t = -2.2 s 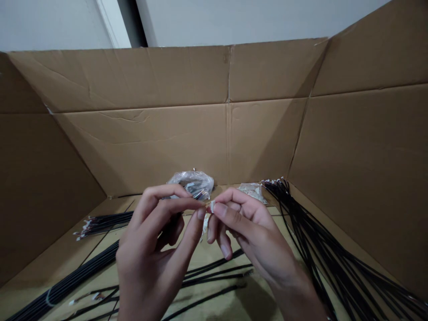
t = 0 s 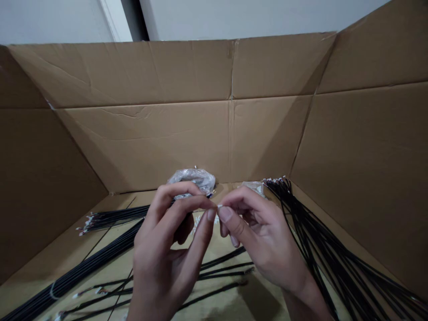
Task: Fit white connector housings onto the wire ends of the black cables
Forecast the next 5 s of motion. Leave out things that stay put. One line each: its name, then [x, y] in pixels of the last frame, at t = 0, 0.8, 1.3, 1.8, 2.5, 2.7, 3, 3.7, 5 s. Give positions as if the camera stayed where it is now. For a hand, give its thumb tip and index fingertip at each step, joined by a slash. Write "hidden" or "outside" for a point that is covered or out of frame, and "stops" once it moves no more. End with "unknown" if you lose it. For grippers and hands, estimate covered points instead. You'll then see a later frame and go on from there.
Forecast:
black cable with coloured wire ends: [203, 210] [181, 224] [178, 226] [182, 227] [201, 211] [202, 213] [202, 213] [207, 208] [192, 215]
small white connector housing: [219, 207] [214, 206] [213, 206] [219, 203] [225, 215] [227, 222] [230, 221] [230, 217] [221, 219]
left hand: [204, 208]/[213, 212] [202, 209]/[208, 215] [202, 207]/[210, 215] [201, 211]/[197, 199] [202, 212]/[198, 208] [204, 211]/[200, 204] [203, 214]/[201, 209] [203, 210]/[206, 202] [205, 204]/[191, 189]
right hand: [217, 206]/[219, 222] [212, 213]/[215, 212] [214, 215]/[214, 215] [216, 210]/[221, 198] [213, 202]/[221, 194] [207, 208]/[219, 208] [206, 213]/[216, 211] [208, 209]/[215, 208] [209, 210]/[208, 217]

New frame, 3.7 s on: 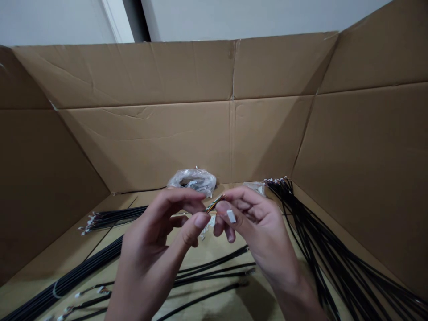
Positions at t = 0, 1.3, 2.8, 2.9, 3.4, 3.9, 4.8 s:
black cable with coloured wire ends: [209, 208] [194, 215] [204, 199] [206, 199] [207, 200] [211, 203] [215, 201]
small white connector housing: [231, 217] [222, 220] [222, 214] [224, 212] [225, 210] [226, 209] [228, 207]
left hand: [205, 211]/[208, 202] [207, 204]/[193, 189] [205, 193]/[206, 209] [208, 196]/[208, 210] [207, 195]/[208, 213] [208, 196]/[209, 216] [213, 194]/[212, 211]
right hand: [209, 210]/[217, 208] [211, 210]/[210, 217] [207, 206]/[211, 206] [209, 204]/[209, 209] [210, 203]/[210, 210] [221, 198]/[219, 201] [237, 199]/[227, 206]

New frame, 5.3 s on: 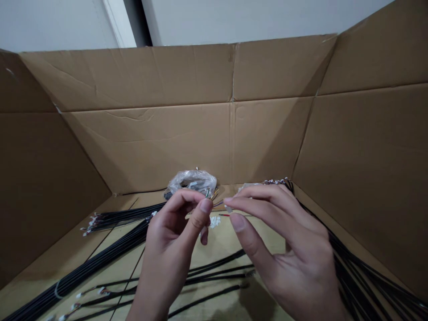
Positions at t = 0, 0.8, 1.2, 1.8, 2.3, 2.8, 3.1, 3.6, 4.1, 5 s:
black cable with coloured wire ends: [214, 202] [197, 193] [195, 192] [218, 208] [222, 210] [223, 210] [211, 213] [209, 214] [219, 205] [196, 223]
small white connector housing: [228, 208] [213, 199] [212, 197] [233, 212] [237, 217] [235, 214] [236, 213] [233, 212] [230, 211] [225, 213]
left hand: [211, 198]/[211, 212] [197, 193]/[196, 200] [194, 190]/[193, 201] [215, 202]/[214, 218] [218, 205]/[218, 224] [212, 212]/[228, 216] [213, 212]/[226, 208] [215, 216]/[225, 218] [211, 202]/[217, 207] [214, 206]/[221, 214]
right hand: [235, 211]/[222, 211] [212, 217]/[204, 224] [218, 215]/[214, 211] [228, 202]/[231, 210] [231, 207]/[233, 217] [228, 204]/[232, 215] [231, 200]/[232, 213] [229, 203]/[230, 217] [223, 199]/[229, 197] [223, 209]/[225, 211]

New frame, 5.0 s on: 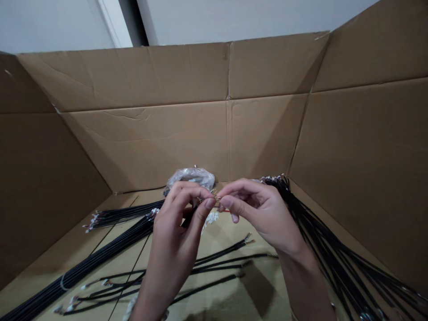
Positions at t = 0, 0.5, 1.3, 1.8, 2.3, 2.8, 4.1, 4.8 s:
black cable with coloured wire ends: [191, 212] [199, 208] [194, 206] stops
right hand: [216, 200]/[217, 201] [219, 196]/[224, 187] [218, 190]/[225, 184] [217, 190]/[224, 187] [219, 190]/[227, 188] [220, 192]/[228, 192] [214, 198]/[217, 194] [216, 197]/[218, 193]

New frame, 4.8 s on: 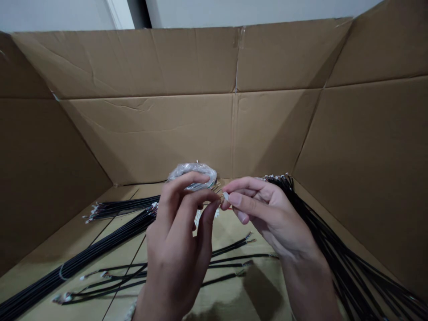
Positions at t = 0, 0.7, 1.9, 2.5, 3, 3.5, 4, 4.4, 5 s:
black cable with coloured wire ends: [200, 207] [200, 206] [200, 206] [199, 207] [195, 209] [192, 210] stops
left hand: [207, 198]/[217, 199] [207, 199]/[217, 201] [208, 200]/[217, 202] [208, 199]/[219, 203] [204, 200]/[215, 203] [203, 199]/[214, 201] [201, 201]/[212, 202] stops
right hand: [223, 195]/[225, 192] [222, 195]/[225, 192] [225, 197]/[225, 195] [223, 199]/[221, 199] [218, 200]/[226, 198] [219, 196]/[220, 198] [215, 195]/[219, 198] [220, 194]/[221, 203] [220, 193]/[221, 204]

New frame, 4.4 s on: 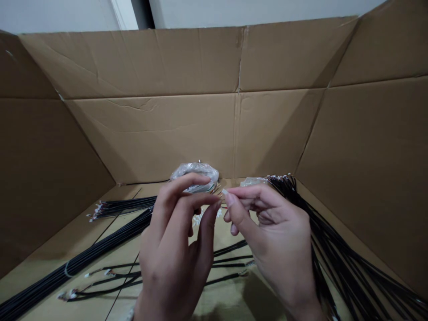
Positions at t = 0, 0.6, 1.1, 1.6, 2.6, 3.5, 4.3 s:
black cable with coloured wire ends: [198, 210] [199, 211] [198, 211] [198, 211] [195, 210] [188, 223] [193, 230]
small white connector housing: [225, 193] [226, 192] [226, 193] [226, 194] [222, 199] [225, 202] [231, 212]
left hand: [203, 201]/[218, 201] [206, 202]/[219, 202] [207, 202]/[218, 203] [208, 201]/[217, 201] [202, 200]/[214, 201] [205, 204]/[219, 208] [206, 204]/[219, 212]
right hand: [226, 193]/[226, 202] [226, 193]/[226, 203] [228, 194]/[228, 206] [229, 198]/[225, 208] [226, 205]/[221, 207] [228, 204]/[226, 206] [231, 215]/[232, 219]

